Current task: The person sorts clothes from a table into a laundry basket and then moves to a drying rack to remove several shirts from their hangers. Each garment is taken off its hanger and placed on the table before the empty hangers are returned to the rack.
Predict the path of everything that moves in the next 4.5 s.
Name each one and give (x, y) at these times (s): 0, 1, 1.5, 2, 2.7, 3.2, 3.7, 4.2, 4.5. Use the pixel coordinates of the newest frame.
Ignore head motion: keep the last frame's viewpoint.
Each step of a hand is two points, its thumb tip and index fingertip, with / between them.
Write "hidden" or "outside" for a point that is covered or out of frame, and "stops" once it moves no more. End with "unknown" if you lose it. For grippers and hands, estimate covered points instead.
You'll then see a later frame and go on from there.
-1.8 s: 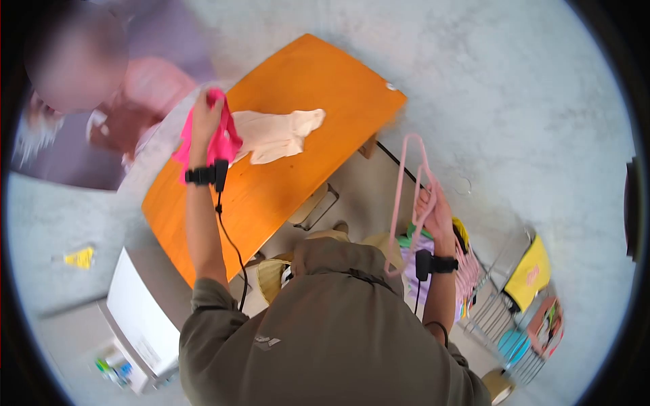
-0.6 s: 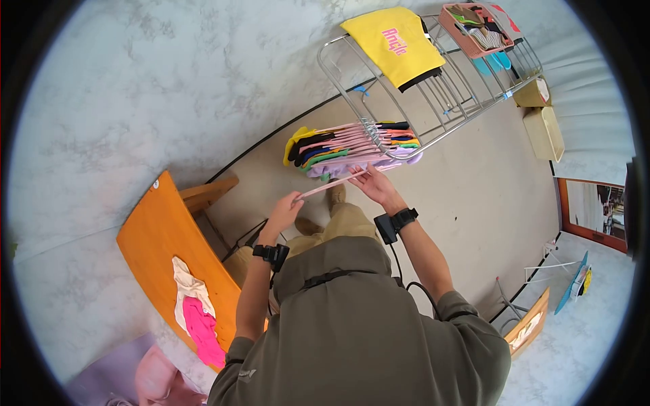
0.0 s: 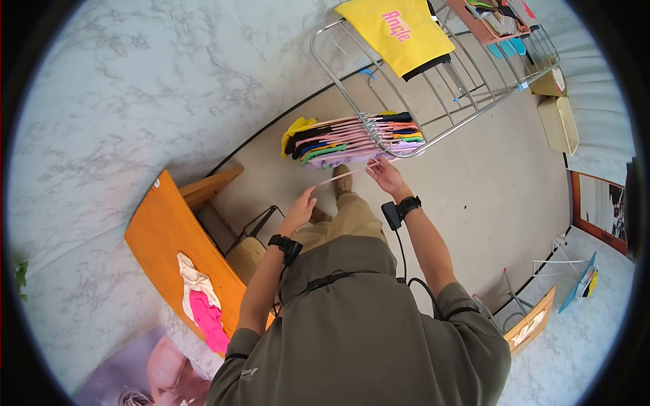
lavender shirt: (353, 158) (353, 158) (335, 162) (320, 162) (299, 170) (274, 182) (230, 212) (232, 211) (235, 216)
pink hanger: (364, 168) (379, 155) (362, 160) stops
pink hanger: hidden hidden (338, 159) (300, 168) (272, 185) (221, 218) (184, 269) (183, 278) (180, 284)
left hand: (315, 199)/(314, 187) (290, 209)/(285, 198) (289, 204)/(275, 190) (272, 196)/(248, 186) (251, 203)/(222, 203) (209, 234)/(188, 240) (184, 278)/(167, 285) (184, 282)/(168, 287) (183, 284)/(164, 289)
right hand: (383, 156)/(375, 159) (364, 145)/(364, 149) (333, 151)/(330, 155) (306, 158)/(302, 159) (265, 181)/(262, 183) (210, 222)/(209, 223) (180, 269)/(180, 272) (180, 281)/(179, 282) (176, 284)/(176, 285)

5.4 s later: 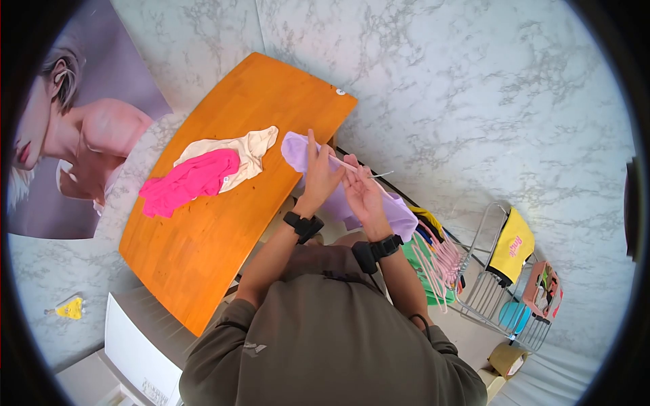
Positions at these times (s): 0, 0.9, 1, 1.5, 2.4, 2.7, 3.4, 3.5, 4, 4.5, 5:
lavender shirt: (345, 193) (344, 190) (346, 191) (331, 190) (244, 135) (195, 142) (218, 150) stops
pink hanger: (355, 171) (361, 176) (362, 178) (350, 212) (382, 215) (402, 221) (440, 229) (443, 233) (441, 272) (441, 291) (432, 284)
left hand: (342, 165)/(334, 154) (304, 161)/(303, 144) (297, 163)/(301, 151) (301, 168)/(310, 167) (152, 86)/(159, 82) (154, 80)/(147, 77) (405, 223)/(402, 221) (409, 219)/(407, 218) (423, 245)/(423, 244) (424, 274)/(424, 272) (435, 251)/(439, 247)
right hand: (361, 169)/(363, 171) (373, 176)/(381, 181) (379, 179)/(387, 183) (391, 179)/(385, 175) (399, 212)/(390, 214) (406, 209)/(398, 206) (448, 221)/(443, 222) (452, 226)/(447, 227) (451, 270)/(441, 267) (447, 291)/(441, 289) (443, 288)/(437, 286)

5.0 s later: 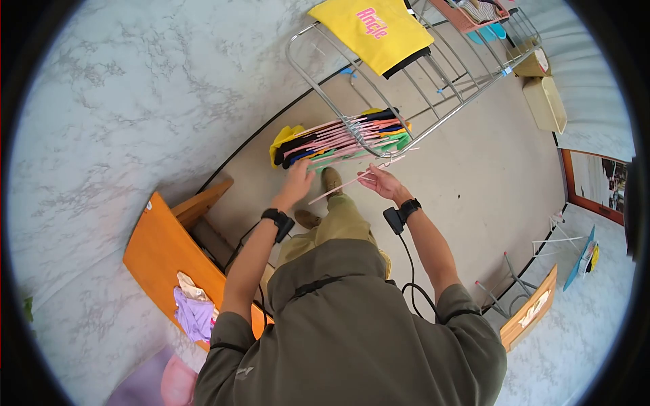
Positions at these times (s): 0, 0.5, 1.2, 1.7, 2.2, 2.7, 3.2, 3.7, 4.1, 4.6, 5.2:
yellow printed shirt: (284, 137) (306, 126) (308, 119) (295, 113) (299, 109) (226, 207) (214, 270) (217, 262) (214, 266) (219, 267) (226, 256)
pink hanger: (359, 180) (346, 160) (328, 147) (324, 143) (330, 141) hidden hidden hidden hidden hidden hidden
pink hanger: hidden hidden hidden (296, 104) (286, 107) (199, 202) (184, 274) (183, 282) (176, 290) (178, 293) (133, 310)
left hand: (312, 171)/(310, 162) (300, 139)/(298, 135) (292, 140)/(291, 140) (268, 129)/(270, 125) (252, 145)/(253, 141) (182, 243)/(182, 243) (166, 305)/(166, 303) (169, 304)/(168, 300) (167, 310)/(162, 306) (176, 314)/(168, 312) (230, 287)/(219, 275)
right hand: (373, 164)/(366, 171) (358, 151)/(352, 154) (340, 133)/(337, 138) (336, 126)/(336, 128) (335, 145)/(337, 141) (248, 187)/(238, 164) (194, 278)/(200, 267) (193, 284)/(197, 273) (194, 289)/(202, 275) (195, 289)/(203, 276) (155, 313)/(168, 310)

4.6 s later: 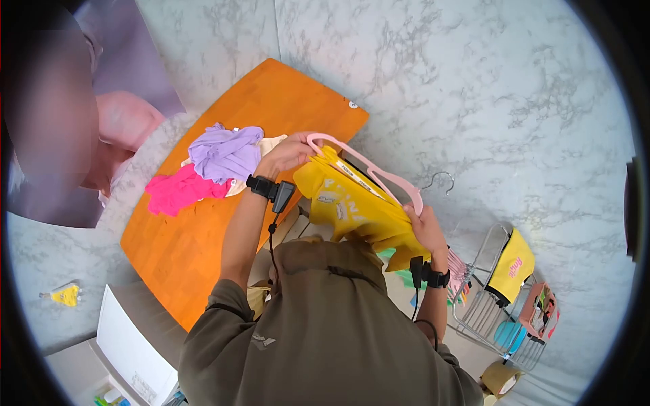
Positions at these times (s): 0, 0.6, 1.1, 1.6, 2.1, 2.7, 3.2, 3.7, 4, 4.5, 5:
yellow printed shirt: (355, 206) (378, 216) (297, 157) (236, 129) (249, 128) stops
navy shirt: hidden hidden hidden hidden (424, 231) (424, 231) (424, 231) (424, 231) (429, 236) (432, 222) (398, 205)
pink hanger: (368, 171) (379, 112) (433, 153) (394, 189) (402, 235) (432, 280) (442, 281) (429, 279) (429, 279) hidden hidden
pink hanger: hidden hidden hidden hidden hidden hidden hidden hidden (450, 247) (461, 224) (424, 193)
left hand: (314, 154)/(321, 145) (368, 229)/(379, 217) (270, 155)/(267, 137) (228, 129)/(222, 121) (389, 197)/(395, 182) (431, 260)/(429, 260) (419, 259)/(421, 258) (402, 247)/(402, 245) (399, 242)/(398, 240) (434, 216)/(439, 198) (385, 172)/(390, 166)
right hand: (406, 206)/(408, 211) (399, 156)/(390, 171) (436, 178)/(427, 186) (403, 206)/(394, 212) (420, 252)/(413, 262) (438, 289)/(446, 294) (459, 267)/(456, 266) (451, 253)/(450, 252) (453, 249)/(452, 248) (454, 220)/(453, 219) (433, 199)/(432, 198)

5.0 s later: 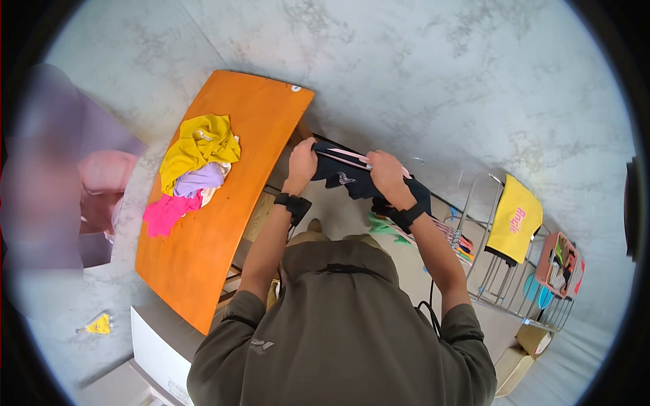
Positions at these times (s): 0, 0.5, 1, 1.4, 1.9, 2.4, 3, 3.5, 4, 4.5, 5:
navy shirt: (357, 176) (303, 177) (239, 183) (173, 180) (190, 179) stops
black shirt: (382, 207) (382, 207) (382, 207) (382, 207) (382, 207) (382, 207) (382, 207) (382, 207) (382, 207) (406, 198) (390, 180)
pink hanger: (361, 160) (382, 105) (363, 126) (306, 174) (312, 172) (374, 227) (413, 258) (419, 243) hidden hidden hidden
pink hanger: hidden hidden hidden hidden hidden hidden hidden hidden hidden (437, 216) (422, 187)
left hand: (311, 150)/(315, 142) (243, 162)/(247, 158) (179, 179)/(181, 163) (79, 169)/(77, 167) (259, 165)/(262, 157) (336, 195)/(338, 196) (382, 245)/(387, 242) (369, 244)/(373, 238) (361, 241)/(362, 235) (358, 240)/(358, 235) (367, 191)/(362, 165)
right hand: (372, 164)/(371, 163) (394, 119)/(390, 123) (384, 133)/(381, 135) (325, 174)/(322, 172) (328, 174)/(326, 172) (380, 224)/(377, 222) (415, 261)/(412, 260) (419, 246)/(419, 245) (432, 220)/(432, 217) (434, 212)/(434, 213) (409, 183)/(407, 178)

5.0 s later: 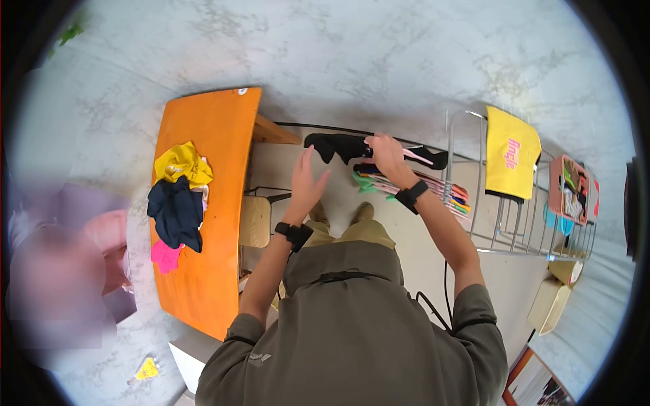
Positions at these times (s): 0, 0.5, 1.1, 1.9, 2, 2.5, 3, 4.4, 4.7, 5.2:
black shirt: (361, 149) (289, 153) (284, 178) (287, 180) (287, 180) (290, 174) (288, 175) (189, 184) stops
pink hanger: (388, 149) (263, 161) (239, 174) (239, 182) (239, 181) (193, 175) (179, 121) (327, 181) (382, 214) (418, 217)
left hand: (327, 173)/(313, 150) (263, 161)/(237, 142) (211, 185)/(212, 177) (205, 191)/(210, 184) (204, 193)/(209, 185) (241, 199)/(239, 179) (258, 209)/(262, 200) (292, 172)/(298, 166) (340, 200)/(344, 197) unknown
right hand: (372, 150)/(368, 145) (278, 162)/(267, 156) (263, 167)/(254, 165) (265, 175)/(259, 174) (266, 174)/(260, 173) (225, 160)/(217, 159) (210, 109)/(206, 106) (343, 188)/(332, 181) (386, 218)/(379, 211) (414, 212)/(410, 210)

